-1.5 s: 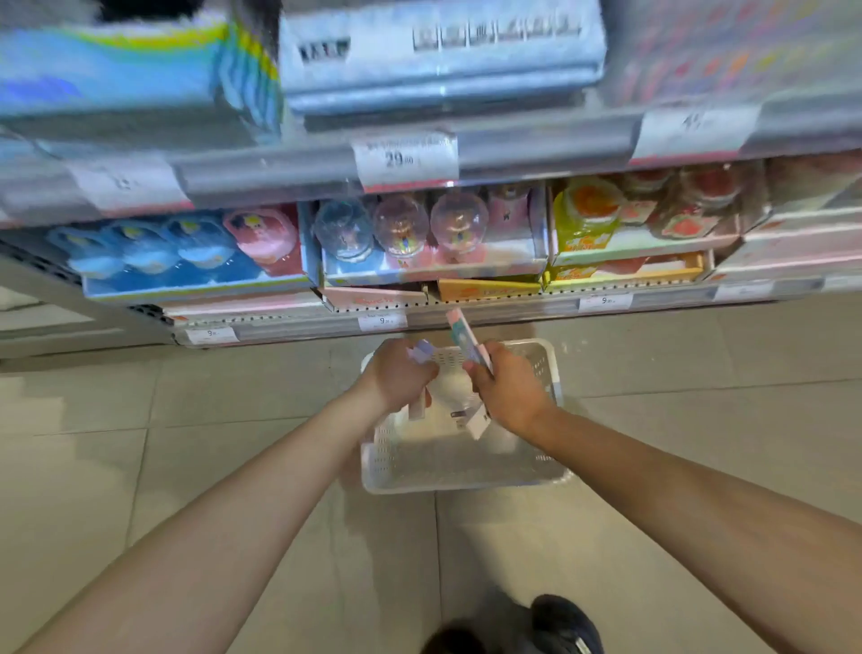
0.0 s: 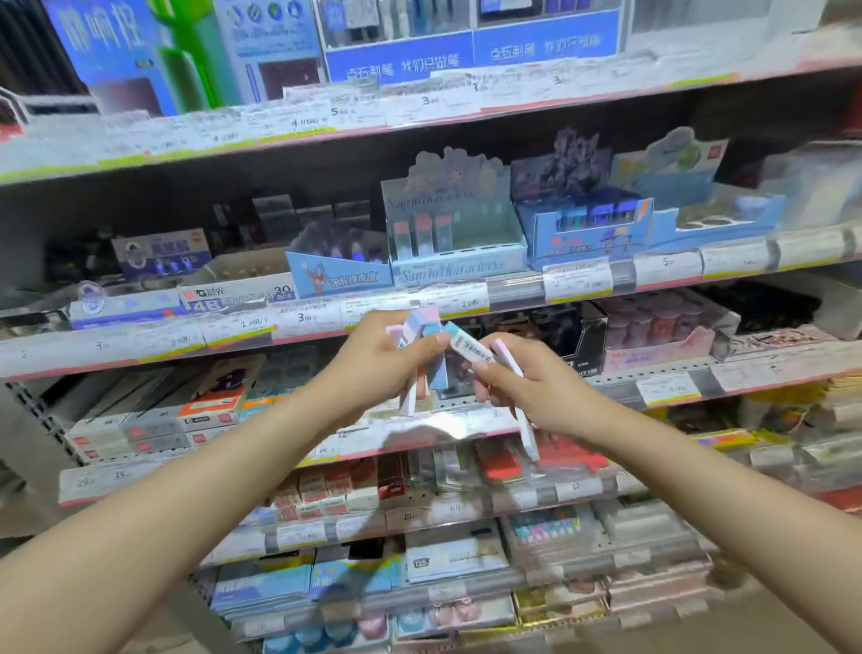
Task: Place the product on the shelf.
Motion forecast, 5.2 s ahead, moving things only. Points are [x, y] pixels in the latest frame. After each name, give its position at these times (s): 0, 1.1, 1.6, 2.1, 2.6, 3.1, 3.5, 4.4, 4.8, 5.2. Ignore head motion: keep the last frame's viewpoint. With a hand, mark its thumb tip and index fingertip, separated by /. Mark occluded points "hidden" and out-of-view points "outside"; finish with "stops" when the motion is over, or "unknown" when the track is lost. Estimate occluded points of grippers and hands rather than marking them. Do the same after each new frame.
blue pencil lead case with teal cap: [435, 356] [453, 224] [446, 224] [446, 223] [447, 225] hidden hidden hidden [441, 212] [441, 212]
purple pencil lead case with teal cap: [470, 347] [461, 163] [439, 174] [439, 179] [442, 193] [451, 218] [451, 187] [460, 226] [460, 198] [458, 209]
blue pencil lead case with pink cap: [517, 399] [494, 210] [477, 218] [482, 223] [482, 228] [495, 238] [501, 225] [499, 221] [493, 210] [492, 217]
pink pencil lead case with lavender cap: [409, 361] [411, 237] [403, 242] [395, 248] [394, 251] [397, 248] [400, 217] [409, 222] [406, 236] [404, 241]
left hand: [445, 330]/[438, 364] [426, 234]/[431, 230] [416, 245]/[448, 203] [410, 251]/[437, 206] [409, 258]/[434, 216] [409, 251]/[445, 210] [440, 186]/[417, 226] [441, 212]/[422, 226] [410, 239]/[406, 262] [416, 240]/[433, 204]
right hand: [467, 359]/[468, 374] [448, 182]/[455, 181] [433, 190]/[449, 193] [434, 196]/[449, 198] [435, 207]/[465, 202] [449, 226]/[480, 229] [448, 203]/[470, 216] [446, 209]/[426, 189] [459, 179]/[458, 168] [456, 192]/[451, 177]

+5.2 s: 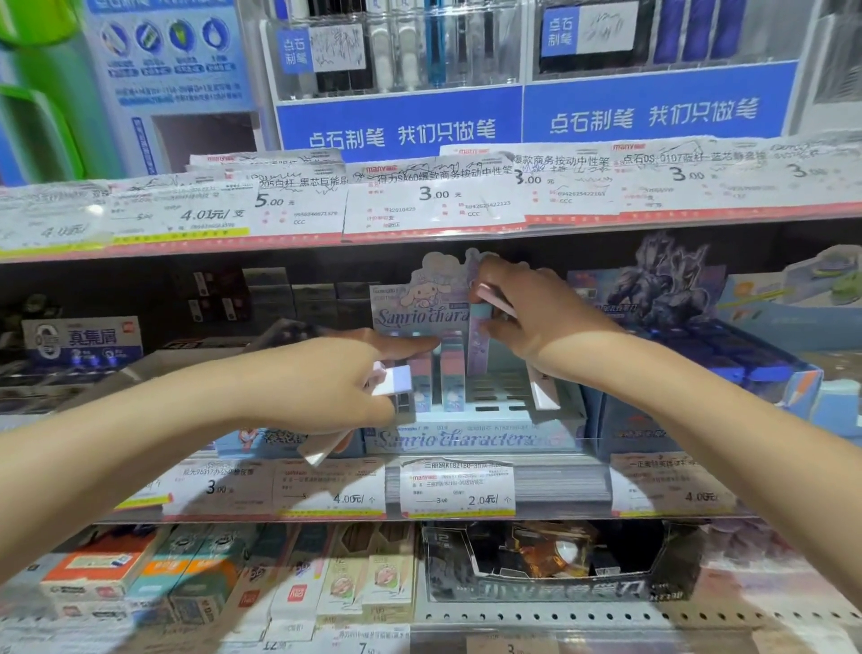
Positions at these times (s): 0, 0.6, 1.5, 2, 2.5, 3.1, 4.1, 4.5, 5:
purple pencil lead case with teal cap: [478, 338] [483, 347] [482, 361] hidden hidden hidden hidden hidden hidden
blue pencil lead case with pink cap: hidden hidden hidden hidden [449, 353] [483, 336] [482, 362] stops
blue pencil lead case with pink cap: [529, 357] [534, 364] [541, 358] [501, 321] [494, 308] [514, 294] [503, 332] [520, 334] [510, 352]
pink pencil lead case with lavender cap: [385, 386] [385, 385] [390, 367] [430, 404] [409, 399] [395, 387] [388, 384] [391, 365] [402, 355]
left hand: [402, 390]/[441, 329] [396, 391]/[443, 336] [398, 377]/[373, 401] [518, 372]/[510, 417] [477, 382]/[432, 405] [398, 394]/[449, 323] [390, 393]/[447, 324] [398, 375]/[429, 342] [475, 321]/[397, 376]
right hand: [477, 314]/[472, 291] [478, 318]/[477, 319] [478, 316]/[475, 331] [462, 250]/[432, 261] [441, 326]/[430, 318] [477, 312]/[475, 296] [470, 342]/[485, 345] [458, 317]/[453, 325] [460, 314]/[464, 345]

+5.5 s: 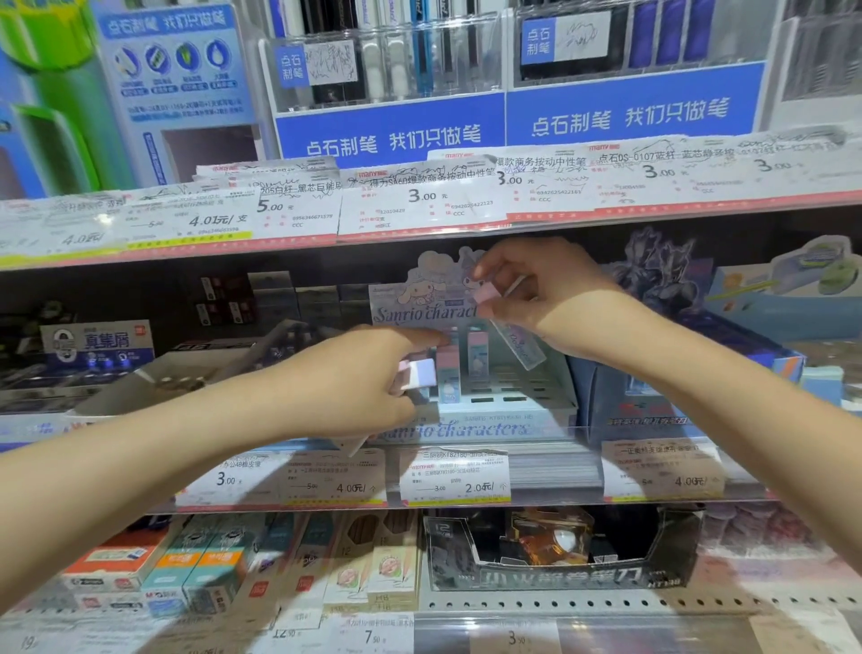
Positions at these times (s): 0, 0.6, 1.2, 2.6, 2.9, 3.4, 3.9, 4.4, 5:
blue pencil lead case with pink cap: [510, 328] [477, 347] [475, 353] hidden hidden hidden [479, 364] hidden hidden
pink pencil lead case with lavender cap: hidden hidden hidden [417, 375] [440, 371] [444, 366] [492, 335] [479, 352] [481, 363]
pink pencil lead case with lavender cap: [415, 376] [410, 383] [407, 381] [398, 300] [390, 301] [389, 316] [395, 316] [396, 367] [396, 364]
left hand: [426, 391]/[468, 327] [420, 399]/[471, 326] [400, 394]/[471, 327] [438, 312]/[421, 368] [440, 301]/[437, 357] [428, 366]/[435, 362] [397, 334]/[354, 366] [368, 365]/[456, 336] [368, 360]/[458, 338]
right hand: [476, 304]/[467, 285] [459, 315]/[468, 302] [458, 329]/[464, 318] [419, 382]/[415, 316] [459, 382]/[443, 317] [457, 387]/[444, 338] [482, 342]/[454, 287] [473, 337]/[477, 307] [476, 346]/[483, 359]

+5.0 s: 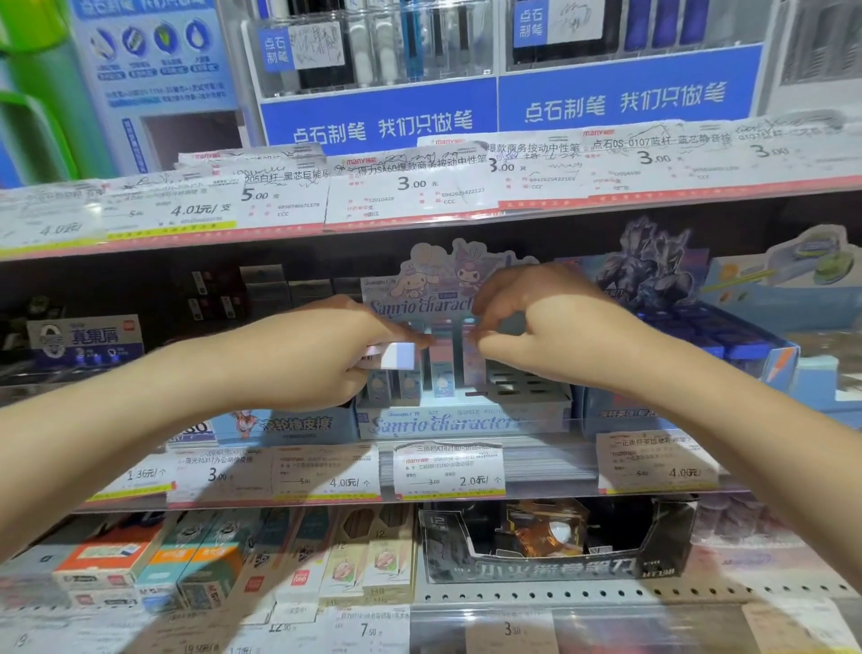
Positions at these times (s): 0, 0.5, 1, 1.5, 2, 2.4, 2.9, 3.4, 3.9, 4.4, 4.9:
pink pencil lead case with lavender cap: [388, 357] [401, 330] [432, 336] [471, 354] [477, 355] [476, 361] stops
blue pencil lead case with pink cap: hidden [355, 371] [353, 373] hidden hidden hidden hidden [354, 340] [406, 344] [506, 328] [510, 349]
left hand: [360, 353]/[451, 330] [436, 384]/[437, 387] [428, 346]/[435, 364] [358, 381]/[445, 338] [357, 355]/[454, 336] [357, 355]/[454, 336] [358, 354]/[455, 335] [399, 259]/[424, 293] [428, 249]/[466, 260] [412, 421]/[485, 342] [386, 393]/[405, 365]
right hand: [469, 338]/[477, 351] [430, 334]/[404, 280] [450, 298]/[435, 291] [472, 319]/[457, 308] [470, 322]/[465, 316] [463, 344]/[460, 337] [499, 334]/[455, 353] [443, 318]/[425, 297] [381, 345]/[391, 296] [496, 337]/[474, 284] [494, 349]/[490, 308]

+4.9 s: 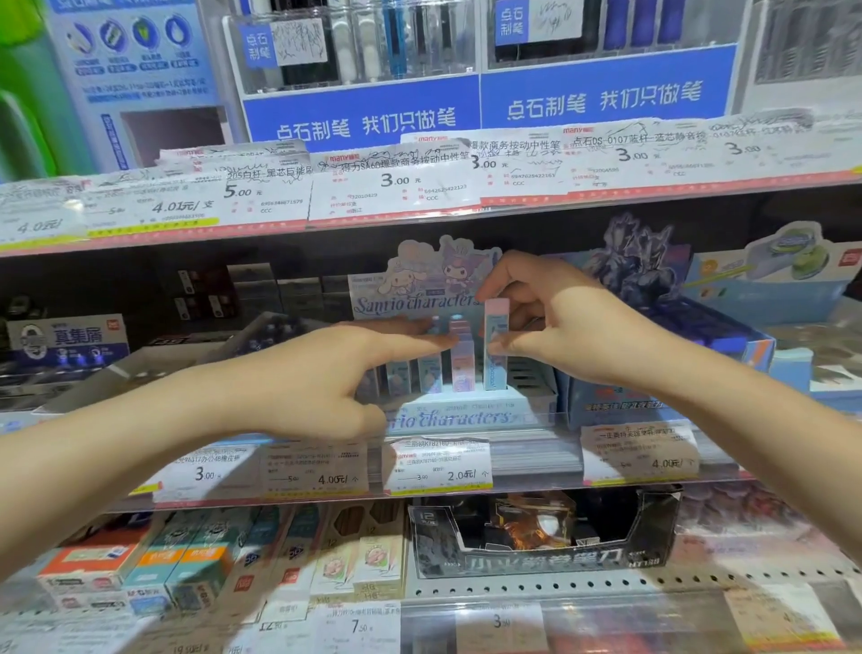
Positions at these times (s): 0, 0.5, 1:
left hand: [375, 391]/[394, 362] [370, 418]/[466, 346] [414, 386]/[459, 350]
right hand: [481, 344]/[476, 303] [488, 333]/[486, 331] [486, 334]/[484, 336]

